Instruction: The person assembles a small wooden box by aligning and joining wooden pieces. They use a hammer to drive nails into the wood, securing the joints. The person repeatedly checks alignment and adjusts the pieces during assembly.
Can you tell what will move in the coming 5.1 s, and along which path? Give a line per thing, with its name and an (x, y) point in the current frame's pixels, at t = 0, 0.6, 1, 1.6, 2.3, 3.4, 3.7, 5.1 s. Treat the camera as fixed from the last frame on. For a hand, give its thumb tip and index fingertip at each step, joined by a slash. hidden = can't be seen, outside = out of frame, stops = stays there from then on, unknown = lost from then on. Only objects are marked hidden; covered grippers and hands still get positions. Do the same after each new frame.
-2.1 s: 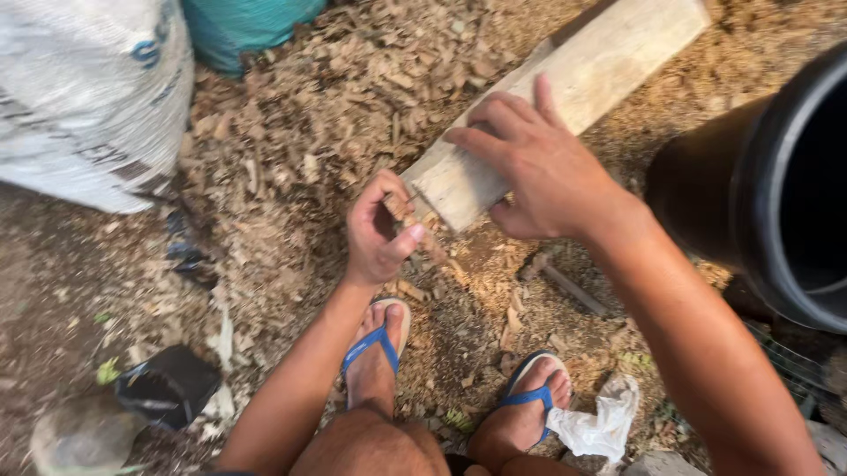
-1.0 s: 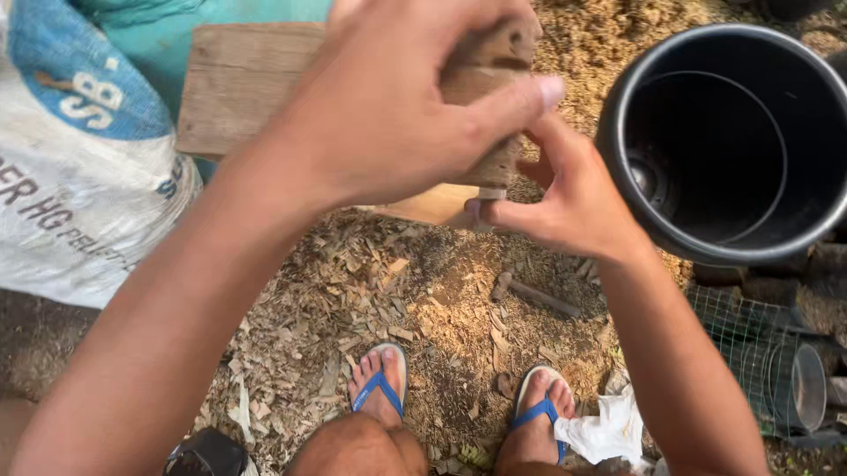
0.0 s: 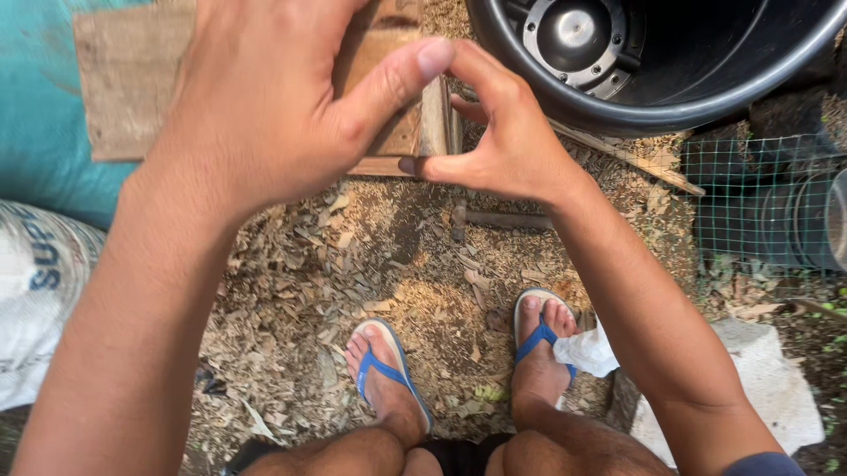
wooden box frame: (265, 93) (302, 154) (292, 154) (278, 140) (283, 144) (286, 147) (292, 150) (283, 157)
pale wooden plank: (437, 119) (398, 154) (389, 150) (392, 154) (398, 135) (398, 151) (408, 150) (403, 156)
left hand: (412, 62)/(386, 1) (336, 133)/(301, 103) (322, 129)/(283, 101) (329, 126)/(303, 81) (338, 129)/(307, 90) (337, 130)/(309, 89) (337, 144)/(317, 86) (353, 128)/(310, 84)
right hand: (396, 162)/(397, 16) (394, 204)/(388, 92) (391, 200)/(386, 98) (397, 207)/(379, 98) (401, 196)/(392, 85) (400, 206)/(391, 102) (401, 209)/(394, 102) (407, 211)/(392, 104)

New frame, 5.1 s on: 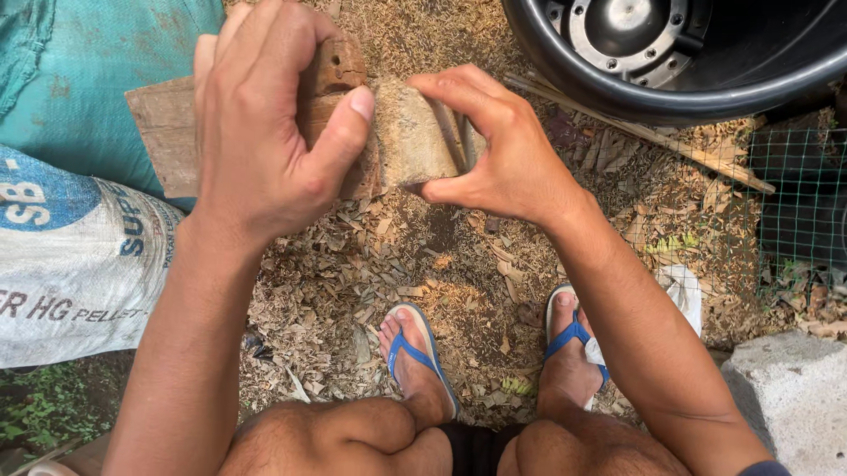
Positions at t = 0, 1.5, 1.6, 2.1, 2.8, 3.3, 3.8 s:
wooden box frame: (304, 132) (321, 120) (320, 120) (329, 130) (329, 132) (282, 124) (324, 118)
ball-peen hammer: hidden hidden hidden hidden hidden (494, 217) (565, 226)
left hand: (361, 102)/(323, 61) (374, 114)/(343, 71) (368, 110)/(344, 71) (333, 140)/(314, 106) (350, 145)/(324, 110) (398, 52)/(373, 32) (384, 42)/(403, 2)
right hand: (425, 189)/(410, 82) (428, 184)/(427, 80) (429, 185)/(426, 79) (436, 185)/(435, 92) (428, 189)/(427, 91) (483, 203)/(499, 181) (550, 236)/(567, 227)

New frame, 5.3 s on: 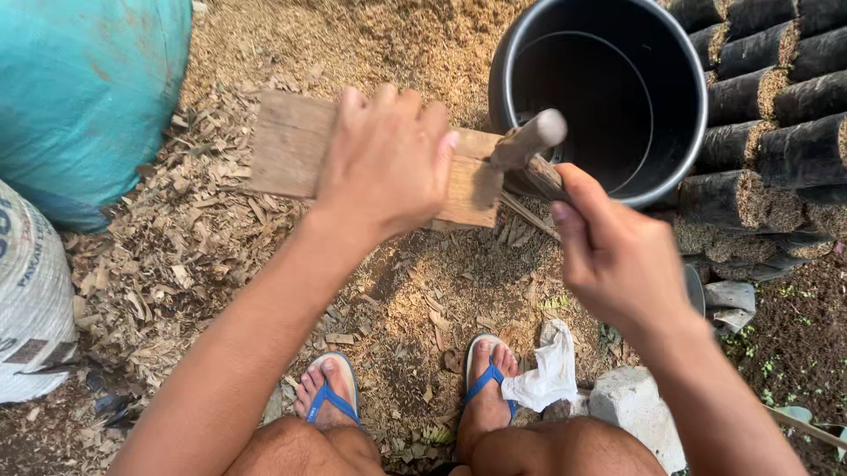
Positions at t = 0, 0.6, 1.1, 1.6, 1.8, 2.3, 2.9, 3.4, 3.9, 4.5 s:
wooden box frame: (377, 161) (385, 163) (393, 152) (379, 152) (375, 160) (362, 167) (328, 199) (315, 241) (430, 222) (463, 214)
ball-peen hammer: (543, 169) (569, 206) (583, 176) (564, 194) (578, 205) (511, 259) (561, 216) (605, 159) (672, 145) (542, 125)
pale wooden plank: hidden hidden hidden (461, 216) (456, 228) (392, 159) (358, 201) (316, 237) (411, 191) (410, 206)
left hand: (451, 132)/(428, 135) (459, 128)/(434, 134) (461, 116)/(438, 116) (467, 129)/(446, 82) (447, 238)/(458, 109) (244, 230)/(157, 117) (182, 312)/(37, 254) (105, 256)/(75, 211) (276, 210)/(258, 166) (426, 276)/(364, 139)
right hand: (585, 218)/(579, 184) (579, 212)/(552, 162) (599, 234)/(595, 190) (578, 241)/(578, 196) (579, 244)/(575, 212) (513, 275)/(515, 272) (530, 240)/(540, 221) (551, 257)/(580, 146) (580, 258)/(642, 139) (499, 254)/(544, 115)

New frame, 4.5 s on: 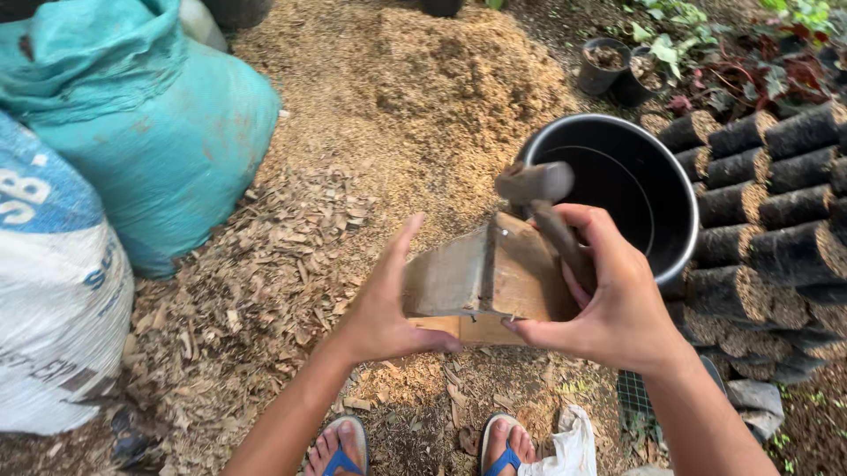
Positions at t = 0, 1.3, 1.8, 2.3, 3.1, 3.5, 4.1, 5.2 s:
wooden box frame: (487, 284) (462, 270) (455, 271) (445, 220) (456, 211) (459, 226) (477, 218) (483, 213)
ball-peen hammer: (551, 218) (467, 175) (469, 197) (559, 223) (503, 357) (499, 359) (505, 368) (505, 368)
pale wooden plank: (443, 275) (403, 262) (408, 264) (396, 238) (376, 261) (375, 273) (396, 247) (423, 246)
left hand: (450, 340)/(409, 222) (433, 272)/(413, 217) (434, 279)/(411, 221) (428, 252)/(380, 206) (417, 264)/(374, 222) (417, 277)/(377, 232) (424, 247)/(400, 199) (459, 259)/(423, 208)
right hand: (517, 317)/(551, 211) (459, 234)/(472, 176) (466, 229)/(480, 213) (541, 240)/(537, 231) (494, 366)/(501, 375) (493, 358)/(503, 348) (456, 256)/(405, 184) (492, 242)/(441, 172)

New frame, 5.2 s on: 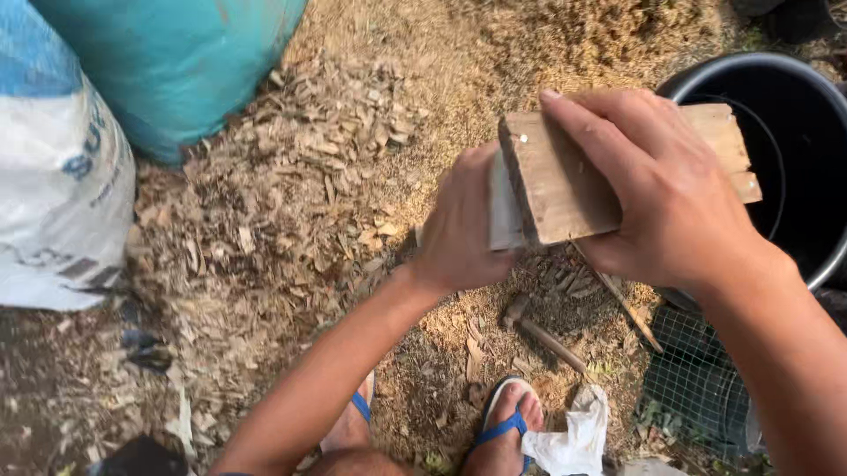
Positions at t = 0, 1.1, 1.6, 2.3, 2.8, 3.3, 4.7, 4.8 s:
wooden box frame: (602, 178) (558, 197) (566, 213) (568, 187) (494, 146) (467, 140) (335, 93) (332, 109)
ball-peen hammer: (540, 336) (540, 336) (540, 336) (540, 336) (540, 336) hidden (525, 318) (527, 322)
pale wooden plank: (500, 205) (481, 209) (479, 190) (485, 198) (356, 220) (479, 215) (472, 229) (472, 229)
left hand: (538, 226)/(513, 151) (533, 236)/(496, 142) (580, 191)/(486, 99) (560, 224)/(472, 125) (443, 254)/(356, 149) (386, 250)/(366, 214) (278, 255)/(274, 214) (282, 255)/(277, 210)
right hand: (600, 222)/(569, 110) (572, 206)/(560, 148) unknown

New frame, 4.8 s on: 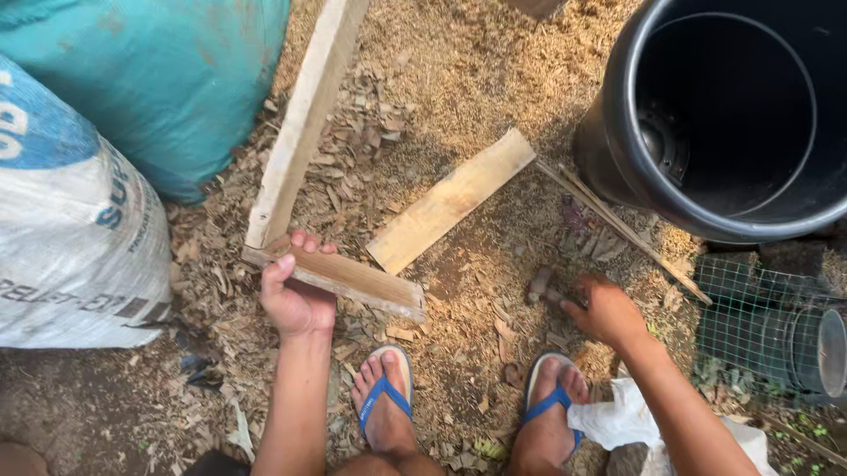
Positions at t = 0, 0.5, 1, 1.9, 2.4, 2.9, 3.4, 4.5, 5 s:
wooden box frame: (311, 119) (290, 121) (330, 105) (415, 148) (446, 183) (452, 178) (427, 205) (361, 131) (359, 140)
left hand: (290, 262)/(282, 223) (266, 245)/(254, 218) (294, 246)/(273, 216) (394, 291)/(321, 237) (428, 313)/(392, 271) (428, 318)/(384, 254) (411, 311)/(406, 166) (394, 183)/(401, 10) (450, 190)/(466, 74)
right hand: (556, 301)/(569, 275) (564, 315)/(572, 293) (560, 312)/(573, 292) (557, 311)/(567, 291) (559, 313)/(568, 295) (556, 313)/(565, 289) (557, 310)/(564, 293) (564, 306)/(576, 285) (563, 302)/(570, 281)

